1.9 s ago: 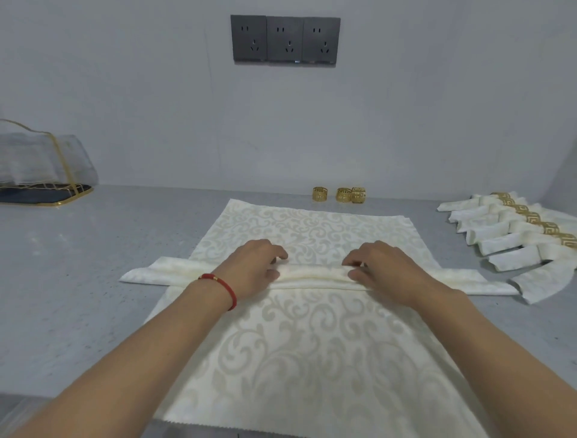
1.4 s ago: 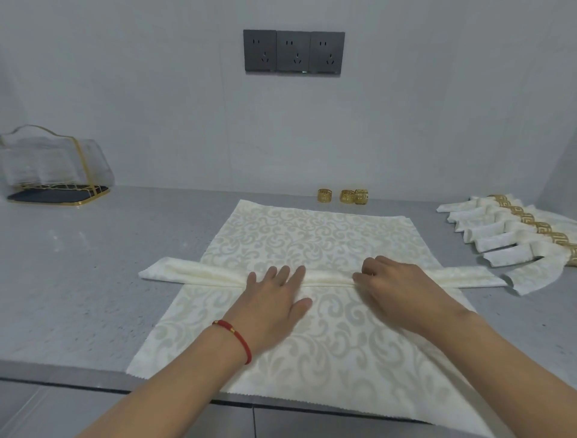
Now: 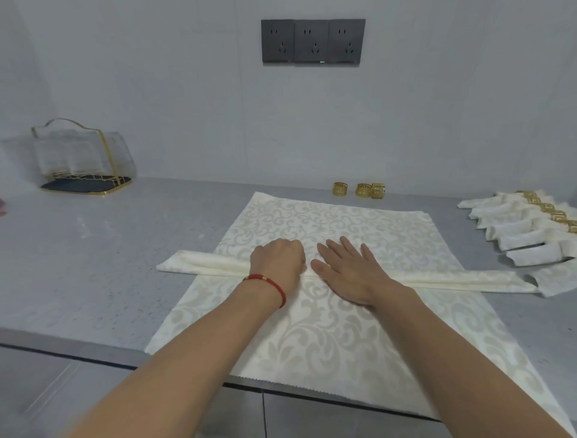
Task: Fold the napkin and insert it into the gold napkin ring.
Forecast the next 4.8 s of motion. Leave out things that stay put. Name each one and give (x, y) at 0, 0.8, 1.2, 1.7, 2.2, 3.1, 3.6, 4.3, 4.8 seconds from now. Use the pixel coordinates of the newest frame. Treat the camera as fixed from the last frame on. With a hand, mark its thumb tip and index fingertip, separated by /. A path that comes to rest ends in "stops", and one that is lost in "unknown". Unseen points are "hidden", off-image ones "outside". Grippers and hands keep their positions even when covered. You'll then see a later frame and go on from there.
cream patterned napkin: (311, 274) (325, 271) (342, 271) (353, 273) (355, 274) (340, 274) (337, 272) (347, 266) (351, 265)
left hand: (298, 260)/(298, 262) (318, 267)/(321, 268) (331, 262)/(326, 267) (330, 266)/(321, 269) (331, 268)/(322, 270) (337, 265)/(318, 273) (339, 266)/(324, 267) (340, 266)/(337, 260) (342, 269)/(343, 255)
right hand: (316, 261)/(320, 242) (316, 264)/(318, 250) (360, 251)/(354, 257) (377, 272)/(396, 278) (369, 252)/(371, 273) (354, 270)/(364, 269) (345, 272)/(341, 267) (357, 265)/(352, 260) (353, 261)/(349, 260)

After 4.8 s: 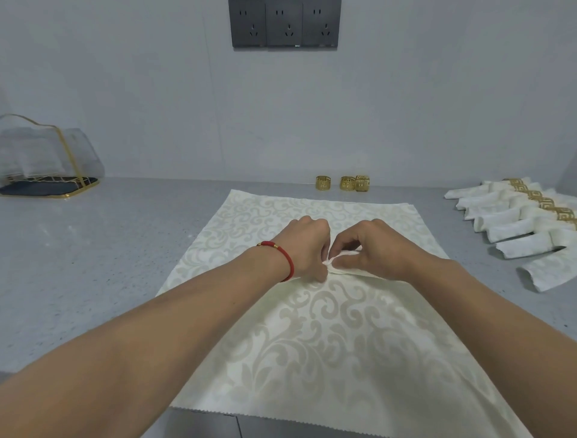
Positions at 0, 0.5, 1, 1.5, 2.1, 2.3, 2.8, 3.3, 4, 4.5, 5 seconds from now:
cream patterned napkin: (332, 266) (303, 214) (290, 214) (292, 212) (294, 207) (297, 204) (311, 208) (315, 212) (322, 214) (325, 204) (334, 205)
gold napkin ring: (362, 183) (362, 183) (362, 183) (356, 183) (373, 192) (380, 211) (367, 216) (354, 228) (340, 217) (342, 207) (354, 211)
left hand: (322, 271)/(323, 256) (264, 217)/(270, 214) (257, 223)/(257, 224) (256, 222)/(256, 222) (256, 226)/(258, 220) (260, 224)/(260, 220) (270, 217)/(269, 216) (279, 219)/(277, 219) (301, 220)/(300, 225) (301, 211)/(299, 218) (309, 206)/(307, 216)
right hand: (335, 261)/(330, 260) (340, 203)/(337, 204) (365, 186)/(372, 190) (346, 183)/(367, 182) (373, 189)/(371, 187) (380, 213)/(375, 204) (372, 230)/(363, 207) (363, 239)/(358, 220) (344, 230)/(349, 211) (358, 204)/(349, 210) (353, 209)/(348, 213)

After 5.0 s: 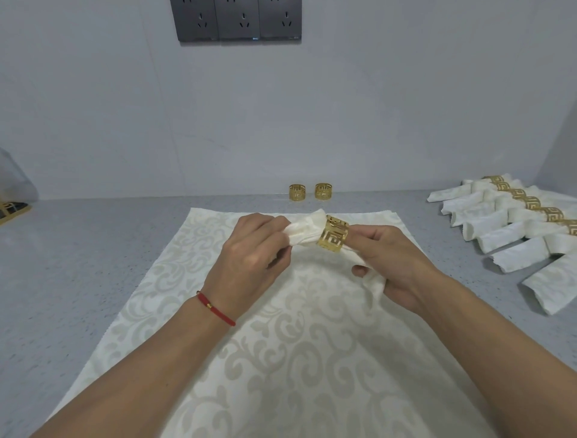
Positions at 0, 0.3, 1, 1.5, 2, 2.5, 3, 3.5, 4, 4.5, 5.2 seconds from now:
cream patterned napkin: (308, 229) (309, 233) (334, 250) (316, 242) (293, 253) (292, 285) (286, 282) (519, 298) (551, 273) (561, 283) (565, 278)
gold napkin ring: (333, 233) (333, 237) (312, 254) (287, 247) (309, 247) (315, 278) (325, 271) outside outside outside outside
cream patterned napkin: (300, 303) (300, 303) (300, 303) (300, 303) (300, 303) (300, 303) (300, 303) (300, 303) (300, 303) (300, 303) (285, 307)
left hand: (277, 232)/(276, 246) (280, 234)/(279, 248) (326, 266)/(325, 233) (302, 260)/(298, 232) (290, 243)/(291, 228) (299, 275)/(295, 265) (311, 278)/(302, 265) (431, 303)/(436, 290) (440, 313)/(439, 306) (441, 315)/(438, 308) outside/(414, 389)
right hand: (332, 233)/(326, 237) (328, 232)/(324, 235) (308, 253)/(313, 251) (328, 238)/(329, 243) (331, 232)/(342, 248) (339, 263)/(367, 273) (318, 284)/(316, 255) outside outside outside (445, 349)/(449, 350)

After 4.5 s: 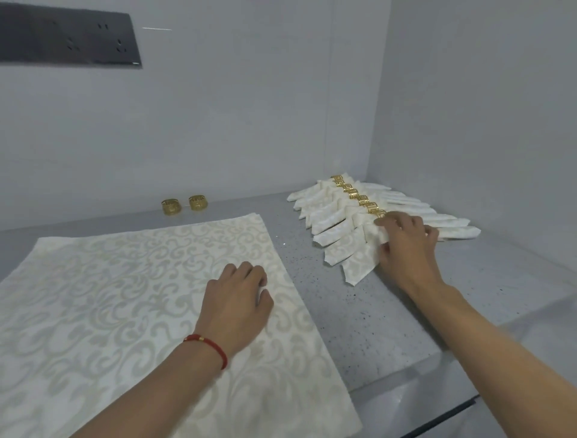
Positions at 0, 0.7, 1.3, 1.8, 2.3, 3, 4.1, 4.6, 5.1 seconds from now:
cream patterned napkin: (153, 307) (130, 322) (165, 316) (155, 350) (156, 348) (179, 308) (185, 319) (180, 319) (190, 322)
left hand: (264, 288)/(263, 284) (229, 385)/(215, 347) (93, 315)/(111, 312) outside/(44, 412) (67, 324)/(58, 343) (119, 255)/(120, 256) (156, 261)/(167, 249) (150, 246)/(160, 238) (157, 237)/(157, 238)
right hand: (388, 246)/(376, 223) (254, 312)/(258, 311) (240, 280)/(239, 290) (225, 388)/(244, 365) (98, 408)/(125, 327) (193, 247)/(200, 239) (177, 228)/(182, 224) (185, 239)/(175, 244) (188, 232)/(181, 233)

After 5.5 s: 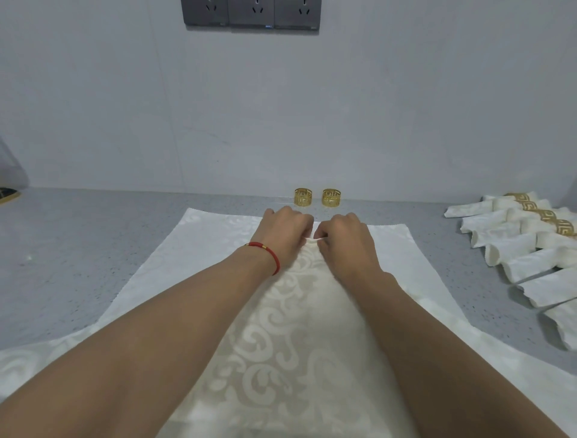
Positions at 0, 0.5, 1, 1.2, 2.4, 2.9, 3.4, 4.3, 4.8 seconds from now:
cream patterned napkin: (302, 330) (302, 332) (301, 333) (303, 334) (307, 332) (307, 335) (305, 339) stops
left hand: (293, 234)/(304, 235) (293, 239)/(304, 245) (290, 242)/(294, 253) (292, 242)/(300, 243) (277, 259)/(295, 257) (275, 252)/(282, 258) (260, 261)/(270, 269) (268, 273)/(276, 269) (260, 280)/(273, 286)
right hand: (332, 237)/(317, 237) (322, 245)/(317, 245) (330, 250)/(320, 252) (322, 247)/(321, 251) (345, 263)/(329, 259) (342, 261)/(341, 267) (352, 273)/(346, 279) (353, 278)/(350, 282) (358, 287)/(351, 295)

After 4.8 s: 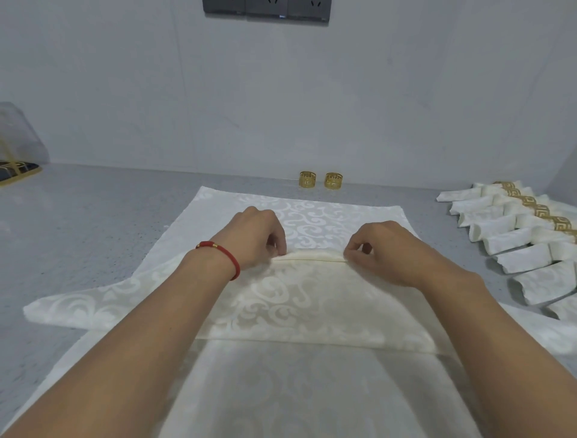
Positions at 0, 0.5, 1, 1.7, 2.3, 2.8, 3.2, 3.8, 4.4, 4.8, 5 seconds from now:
cream patterned napkin: (311, 298) (311, 289) (310, 291) (313, 294) (312, 302) (312, 311) (314, 315) (315, 329) (272, 328) (270, 323) (274, 328)
left hand: (272, 246)/(283, 251) (268, 244)/(281, 245) (273, 253)/(276, 249) (258, 258)/(267, 259) (252, 275)/(262, 272) (240, 297)/(258, 297) (240, 303)/(255, 308) (238, 332)/(247, 342) (245, 322)/(246, 339) (260, 316)/(250, 312) (263, 329)/(249, 313)
right hand: (356, 254)/(350, 261) (358, 252)/(349, 252) (350, 260)/(347, 258) (364, 275)/(359, 279) (373, 284)/(361, 281) (387, 311)/(371, 304) (390, 315)/(379, 308) (386, 339)/(387, 337) (285, 301)/(294, 271) (269, 323)/(284, 275) (274, 324)/(282, 273)

